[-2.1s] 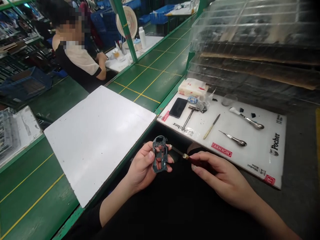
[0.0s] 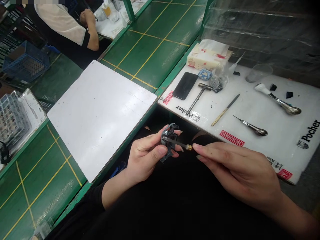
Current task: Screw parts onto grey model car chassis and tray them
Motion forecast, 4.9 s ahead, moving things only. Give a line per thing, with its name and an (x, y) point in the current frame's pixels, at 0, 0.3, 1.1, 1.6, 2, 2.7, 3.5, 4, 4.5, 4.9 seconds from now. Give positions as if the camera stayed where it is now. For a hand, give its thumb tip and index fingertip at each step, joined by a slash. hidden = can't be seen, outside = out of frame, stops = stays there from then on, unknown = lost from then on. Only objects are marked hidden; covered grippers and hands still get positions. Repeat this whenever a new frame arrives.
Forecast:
grey model car chassis: (169, 141) (168, 142) (166, 142) (166, 144) (165, 143) (163, 145) (164, 145) (165, 147) (149, 144) (145, 147)
red-handled metal file with brass collar: (189, 147) (187, 148) (186, 148) (186, 148) (185, 149) (183, 150) (184, 150) (185, 150) (175, 147) (168, 151)
left hand: (167, 148)/(174, 131) (166, 148)/(171, 129) (165, 149)/(172, 133) (165, 150)/(170, 131) (163, 151)/(169, 132) (162, 151)/(167, 131) (164, 153)/(168, 133) (161, 152)/(167, 133) (158, 158)/(141, 129) (156, 159)/(135, 134)
right hand: (203, 155)/(187, 147) (202, 155)/(187, 149) (200, 155)/(185, 152) (200, 156)/(186, 152) (197, 156)/(184, 151) (198, 156)/(183, 150) (197, 158)/(182, 151) (198, 158)/(186, 151) (190, 158)/(176, 148) (185, 161)/(167, 151)

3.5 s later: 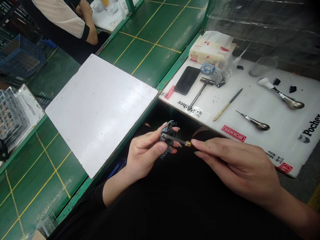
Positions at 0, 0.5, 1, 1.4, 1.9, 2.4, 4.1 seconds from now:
grey model car chassis: (167, 138) (169, 139) (153, 135) (149, 139) (151, 140) (151, 140) (152, 145)
red-handled metal file with brass collar: (188, 143) (189, 143) (179, 139) (173, 143) (174, 145) (174, 143) (177, 145)
left hand: (168, 145)/(172, 125) (165, 145)/(171, 126) (163, 150)/(145, 120) (160, 151)/(139, 126) (160, 152)/(139, 131) (160, 152)/(139, 132) (161, 160)/(144, 134)
right hand: (201, 151)/(186, 144) (202, 151)/(191, 143) (195, 150)/(181, 140) (189, 153)/(172, 143) (189, 153)/(171, 145) (189, 153)/(174, 147) (195, 154)/(180, 150)

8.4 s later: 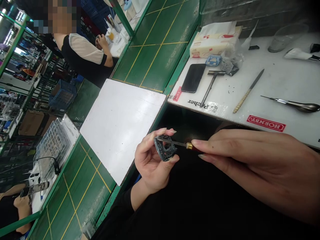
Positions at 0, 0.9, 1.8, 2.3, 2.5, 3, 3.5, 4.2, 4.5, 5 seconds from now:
grey model car chassis: (165, 147) (166, 150) (160, 140) (178, 138) (182, 137) (205, 143) (210, 146) (204, 143) (207, 146) (206, 151)
red-handled metal file with brass collar: (189, 146) (191, 152) (200, 152) (276, 93) (264, 96) (258, 92) stops
left hand: (178, 159)/(154, 139) (177, 162)/(155, 142) (169, 144)/(153, 131) (181, 132)/(178, 128) (183, 132)/(183, 126) (211, 150)/(204, 128) (213, 153)/(208, 130) (205, 141)/(204, 127) (210, 145)/(207, 129) (210, 151)/(207, 134)
right hand: (208, 155)/(192, 154) (206, 157)/(187, 155) (203, 157)/(191, 150) (254, 103)/(252, 98) (248, 103)/(245, 101) (207, 134)/(206, 139) (213, 136)/(221, 146) (212, 144)/(211, 148) (211, 146)/(212, 152) (210, 153)/(212, 158)

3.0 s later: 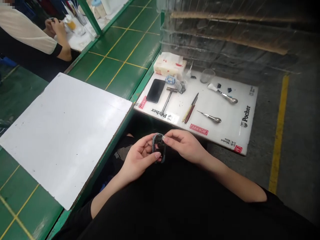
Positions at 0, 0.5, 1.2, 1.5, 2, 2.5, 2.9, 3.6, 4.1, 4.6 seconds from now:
grey model car chassis: (159, 148) (161, 150) (158, 148) (159, 150) (159, 154) (157, 153) (156, 153) (159, 154) (159, 154) (157, 151)
left hand: (162, 154)/(159, 135) (163, 156)/(161, 137) (158, 146)/(160, 134) (160, 149)/(162, 136) (161, 155)/(162, 140) (160, 154)/(161, 138) (157, 151)/(160, 138) (161, 160)/(162, 137) (162, 157)/(164, 137) (157, 148)/(162, 137)
right hand: (159, 141)/(161, 144) (161, 142)/(170, 149) (161, 149)/(163, 152) (161, 151)/(164, 155) (160, 156)/(164, 160) (159, 151)/(162, 150) (158, 149)/(158, 145) (162, 149)/(171, 154) (163, 148)/(168, 152) (161, 150)/(161, 144)

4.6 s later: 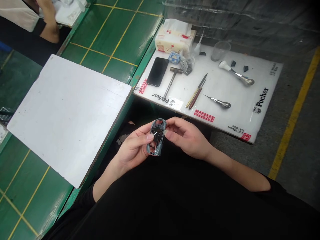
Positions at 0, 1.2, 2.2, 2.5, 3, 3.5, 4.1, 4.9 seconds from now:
grey model car chassis: (157, 137) (159, 137) (165, 138) (166, 133) (165, 136) (167, 133) (165, 136) (164, 136)
left hand: (156, 135)/(162, 123) (163, 147)/(151, 142) (160, 134)/(159, 131) (157, 134)/(163, 128) (161, 130)/(160, 128) (157, 132)/(162, 128) (161, 131)/(159, 133) (161, 132)/(158, 130)
right hand: (160, 136)/(161, 130) (165, 141)/(163, 142) (163, 122)/(169, 130) (167, 118)/(171, 126) (164, 122)/(171, 130) (170, 117)/(173, 127) (167, 122)/(172, 132) (167, 123)/(172, 132)

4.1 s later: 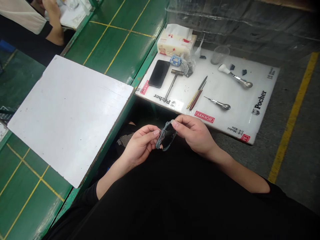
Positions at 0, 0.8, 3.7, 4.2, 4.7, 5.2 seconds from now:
grey model car chassis: hidden hidden hidden hidden (172, 55) (150, 129)

